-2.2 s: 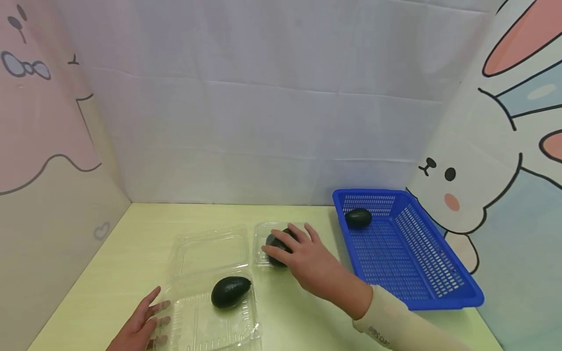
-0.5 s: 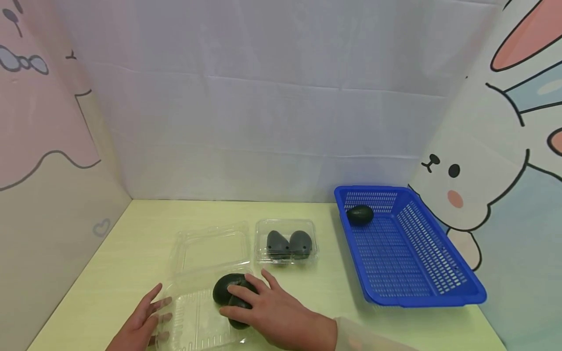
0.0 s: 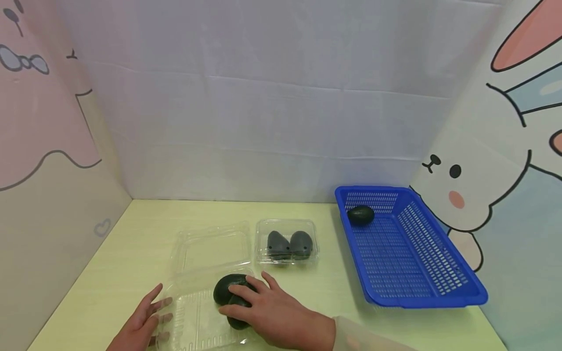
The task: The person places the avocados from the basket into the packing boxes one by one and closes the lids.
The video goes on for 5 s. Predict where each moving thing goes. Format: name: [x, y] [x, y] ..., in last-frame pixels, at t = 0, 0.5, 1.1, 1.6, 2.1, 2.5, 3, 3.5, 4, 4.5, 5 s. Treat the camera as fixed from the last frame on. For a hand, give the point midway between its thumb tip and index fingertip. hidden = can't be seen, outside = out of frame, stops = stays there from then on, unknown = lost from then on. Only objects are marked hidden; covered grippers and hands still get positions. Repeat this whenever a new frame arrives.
right hand: [232, 317] [232, 321] [237, 317] [243, 306] [269, 267] [309, 223] [344, 204] [358, 203] [358, 208] [355, 215] [353, 216]

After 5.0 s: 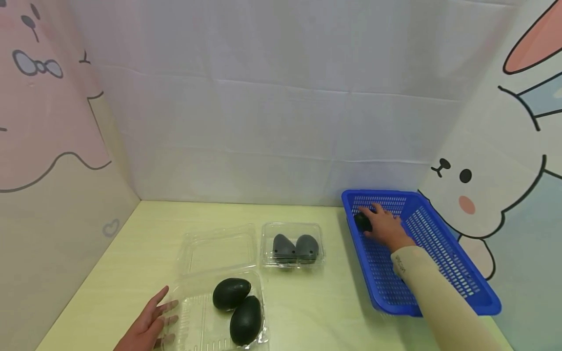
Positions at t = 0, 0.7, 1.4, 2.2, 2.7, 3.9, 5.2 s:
dark green avocado: [366, 220] [366, 220] [365, 220] [374, 217] [370, 210] [322, 203] [273, 231]
right hand: [360, 221] [360, 222] [361, 220] [372, 217] [367, 211] [316, 209] [272, 236]

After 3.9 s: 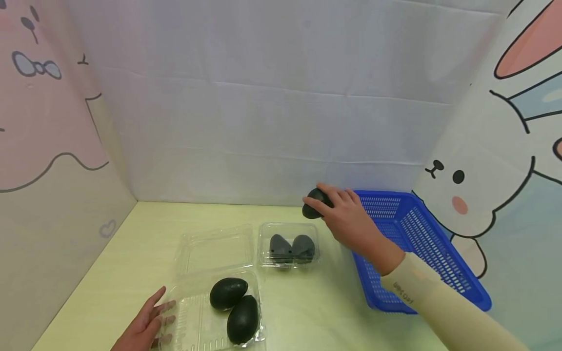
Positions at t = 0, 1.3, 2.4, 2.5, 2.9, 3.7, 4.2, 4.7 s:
dark green avocado: [317, 203] [266, 232] [233, 275] [230, 280] [221, 298] [208, 323] [206, 329] [204, 330]
right hand: [312, 209] [269, 235] [235, 282] [232, 288] [221, 308] [201, 342] [199, 347] [197, 347]

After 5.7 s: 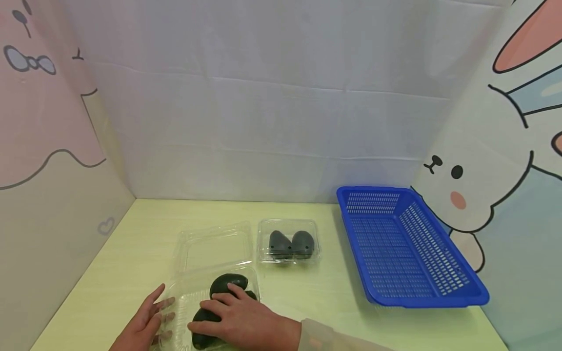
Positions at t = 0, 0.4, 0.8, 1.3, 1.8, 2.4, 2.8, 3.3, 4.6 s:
left hand: [164, 298] [164, 298] [164, 297] [164, 298] [158, 286] [164, 265] [171, 263] [173, 261] [160, 255]
right hand: [200, 343] [200, 339] [212, 310] [226, 268] [237, 248] [240, 245] [238, 246] [235, 247] [238, 232]

